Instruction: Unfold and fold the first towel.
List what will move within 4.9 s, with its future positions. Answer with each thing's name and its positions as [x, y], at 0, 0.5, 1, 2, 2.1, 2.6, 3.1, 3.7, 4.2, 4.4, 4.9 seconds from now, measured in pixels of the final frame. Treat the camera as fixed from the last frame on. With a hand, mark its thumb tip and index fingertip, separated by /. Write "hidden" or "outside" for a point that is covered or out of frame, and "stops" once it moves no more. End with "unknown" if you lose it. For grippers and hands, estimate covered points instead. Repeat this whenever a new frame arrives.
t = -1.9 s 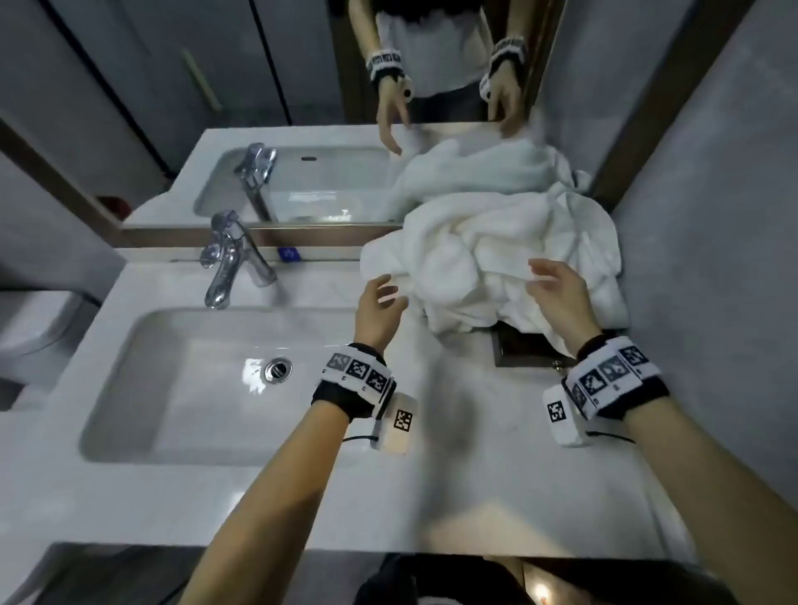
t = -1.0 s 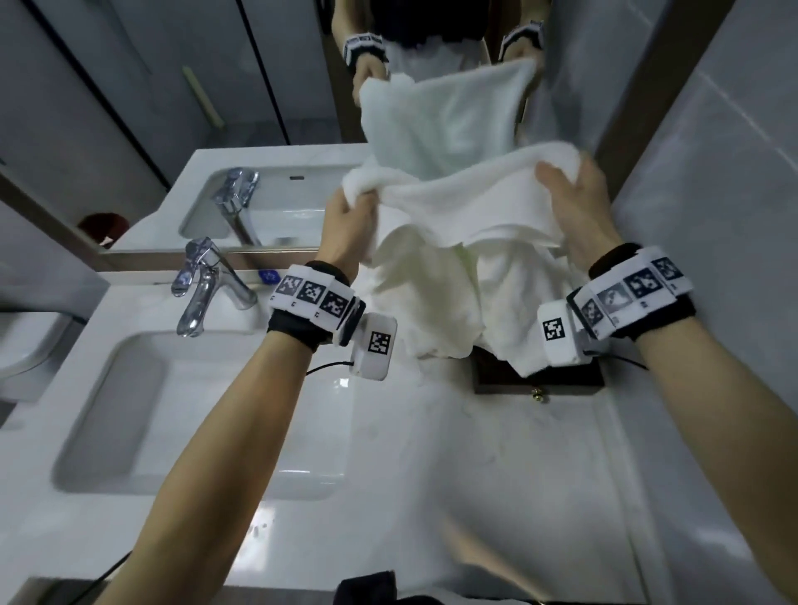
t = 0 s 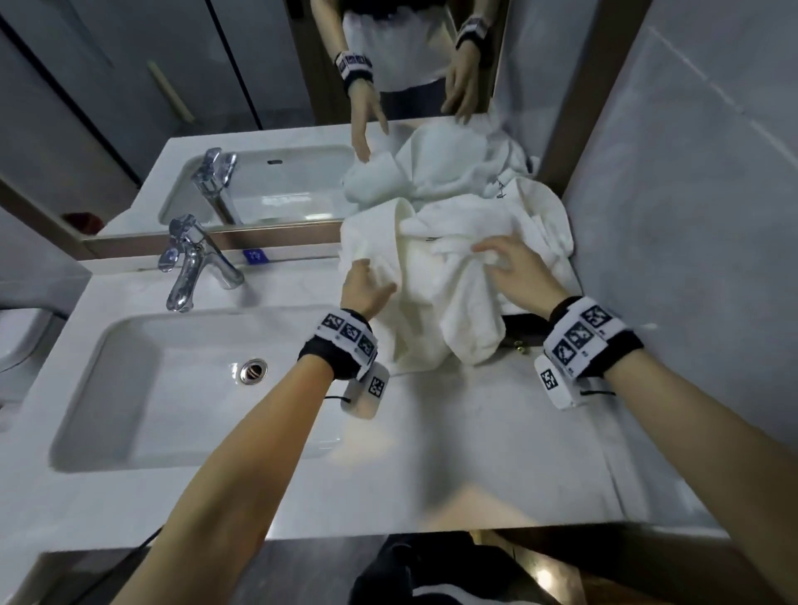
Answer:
white hotel towel: [434, 281] [418, 284] [396, 292] [375, 312] [378, 309] [367, 308] [368, 275] [440, 354] [449, 358] [448, 354] [465, 338]
left hand: [396, 284]/[366, 262] [363, 330]/[344, 316] [318, 309]/[319, 304] [334, 322]/[339, 315] [354, 336]/[347, 324] [309, 268]/[295, 256] [319, 236]/[325, 224] [419, 283]/[421, 284] [448, 294]/[437, 288] [421, 301]/[410, 304] [381, 300]/[371, 277]
right hand: [493, 268]/[474, 248] [465, 322]/[447, 322] [417, 332]/[416, 324] [367, 305]/[362, 298] [368, 307]/[366, 296] [341, 283]/[336, 256] [329, 186]/[326, 179] [463, 266]/[461, 268] [471, 264]/[479, 280] [493, 256]/[483, 255] [559, 231]/[555, 230]

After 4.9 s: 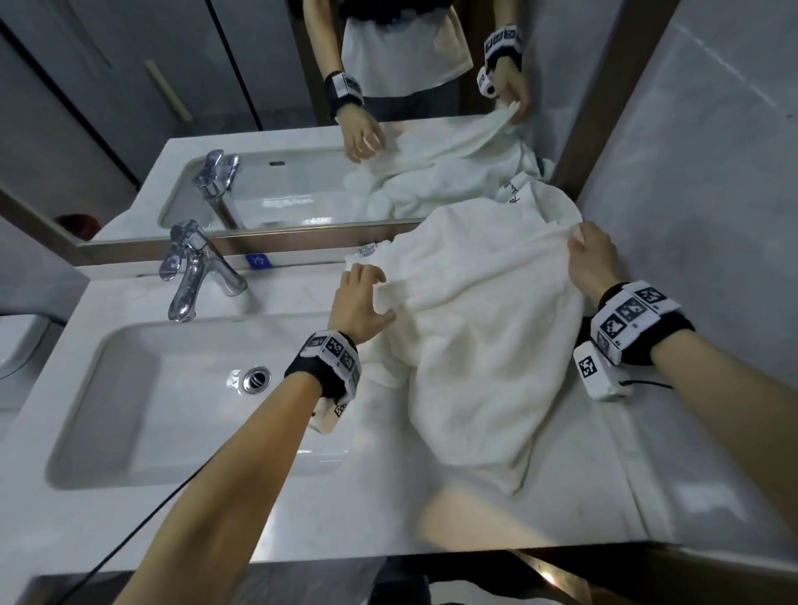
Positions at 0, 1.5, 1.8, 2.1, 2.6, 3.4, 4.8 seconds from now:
white hotel towel: [480, 349] [472, 348] [472, 347] [473, 352] [464, 355] [437, 368] [419, 342]
left hand: [391, 310]/[382, 286] [352, 308]/[338, 298] [365, 300]/[347, 314] [374, 312]/[368, 325] [362, 285]/[357, 295] [368, 282]/[382, 280] [295, 224]/[307, 236]
right hand: [578, 239]/[573, 237] [562, 261]/[574, 252] [554, 267]/[575, 252] [561, 271]/[564, 251] [513, 249]/[511, 253] [384, 270]/[386, 275] [486, 346]/[478, 311]

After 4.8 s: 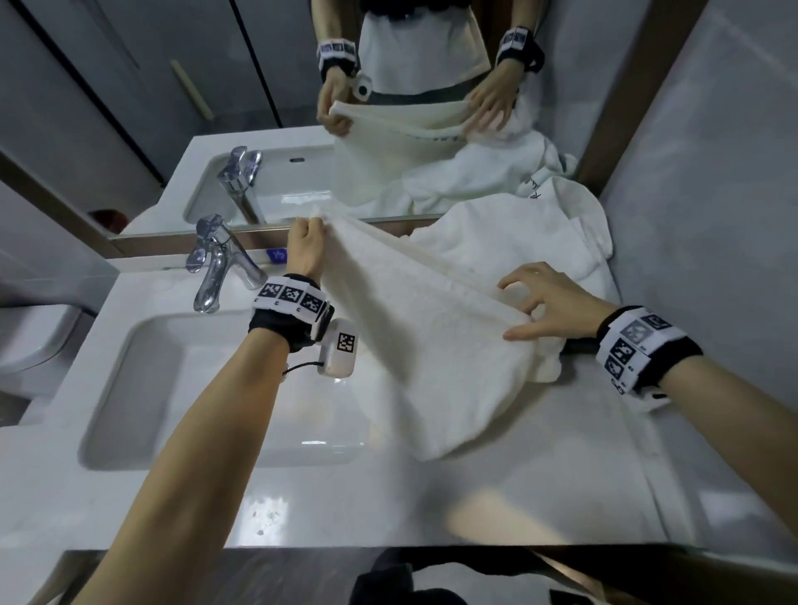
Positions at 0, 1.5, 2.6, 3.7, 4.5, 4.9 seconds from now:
white hotel towel: [436, 337] [463, 332] [494, 385] [481, 347] [484, 347] [476, 339]
left hand: [316, 219]/[327, 231] [318, 250]/[329, 257] [297, 293]/[306, 309] [452, 269]/[458, 258] [462, 257]/[459, 255] [379, 332]/[356, 315]
right hand: [504, 342]/[497, 306] [628, 270]/[646, 271] [691, 222]/[684, 247] [584, 293]/[588, 301] [579, 330]/[594, 339] [590, 400]/[587, 392]

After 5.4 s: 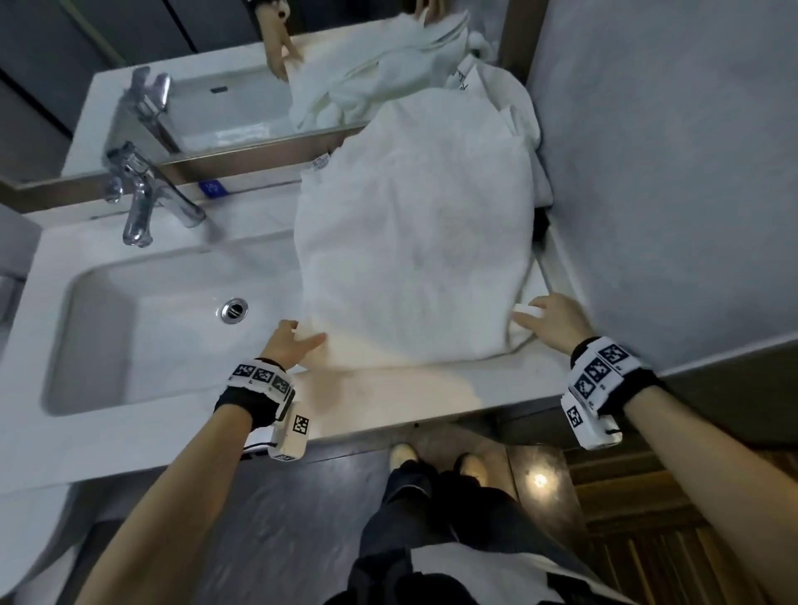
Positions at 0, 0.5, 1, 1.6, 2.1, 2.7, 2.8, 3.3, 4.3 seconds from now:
white hotel towel: [418, 243] [426, 254] [427, 250] [407, 223] [402, 209] [405, 218] [406, 213] [424, 284] [431, 339]
left hand: [322, 336]/[300, 328] [306, 345]/[303, 363] [282, 350]/[299, 342] [254, 250]/[264, 256] [277, 196]/[275, 207] [290, 185]/[283, 198] [279, 182]/[274, 189] [263, 256]/[259, 262] [301, 329]/[285, 337]
right hand: [512, 314]/[524, 319] [533, 332]/[563, 356] [576, 342]/[536, 319] [544, 189]/[539, 183] [524, 138]/[526, 157] [503, 157]/[520, 157] [509, 151]/[523, 153] [543, 206]/[545, 216] [542, 300]/[563, 293]

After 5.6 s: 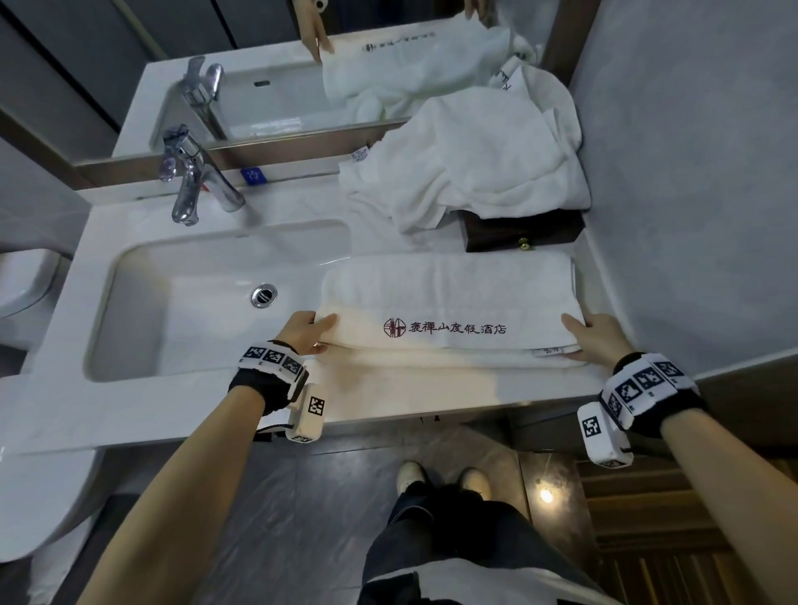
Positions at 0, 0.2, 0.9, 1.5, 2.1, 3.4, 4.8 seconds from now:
white hotel towel: [451, 308] [454, 308] [455, 321] [456, 316] [458, 317] [416, 301] [447, 306]
left hand: [336, 316]/[329, 325] [330, 315]/[328, 318] [335, 352]/[319, 328] [440, 320]/[435, 285] [445, 345]/[435, 282] [370, 331]/[352, 319] [439, 309]/[419, 272]
right hand: [562, 317]/[560, 328] [575, 314]/[564, 321] [573, 347]/[587, 330] [465, 319]/[466, 287] [562, 330]/[589, 306] [411, 287]/[419, 242] [477, 298]/[479, 268]

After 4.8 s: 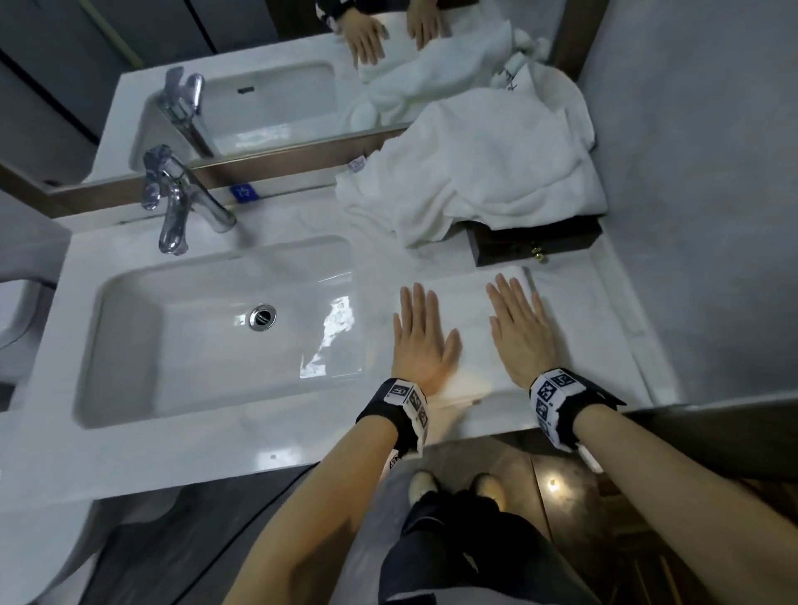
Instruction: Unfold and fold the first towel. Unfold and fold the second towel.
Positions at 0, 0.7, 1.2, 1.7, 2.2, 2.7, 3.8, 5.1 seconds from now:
white hotel towel: [464, 331] [550, 304] stops
white hotel towel: [480, 165] [480, 165] [480, 165] [468, 165] [495, 167] [492, 283] [464, 295] [459, 269]
left hand: [454, 331]/[429, 291] [527, 298]/[501, 263] [455, 208]/[439, 174] [423, 188]/[387, 153] [381, 145]/[379, 111] [425, 327]/[429, 293] [352, 230]/[351, 242] [493, 158]/[488, 161]
right hand: [492, 316]/[493, 283] [594, 291]/[577, 247] [583, 188]/[587, 173] [526, 165]/[547, 158] [624, 107]/[627, 101] [546, 282]/[543, 308] [578, 194]/[579, 184] [520, 282]/[539, 274]

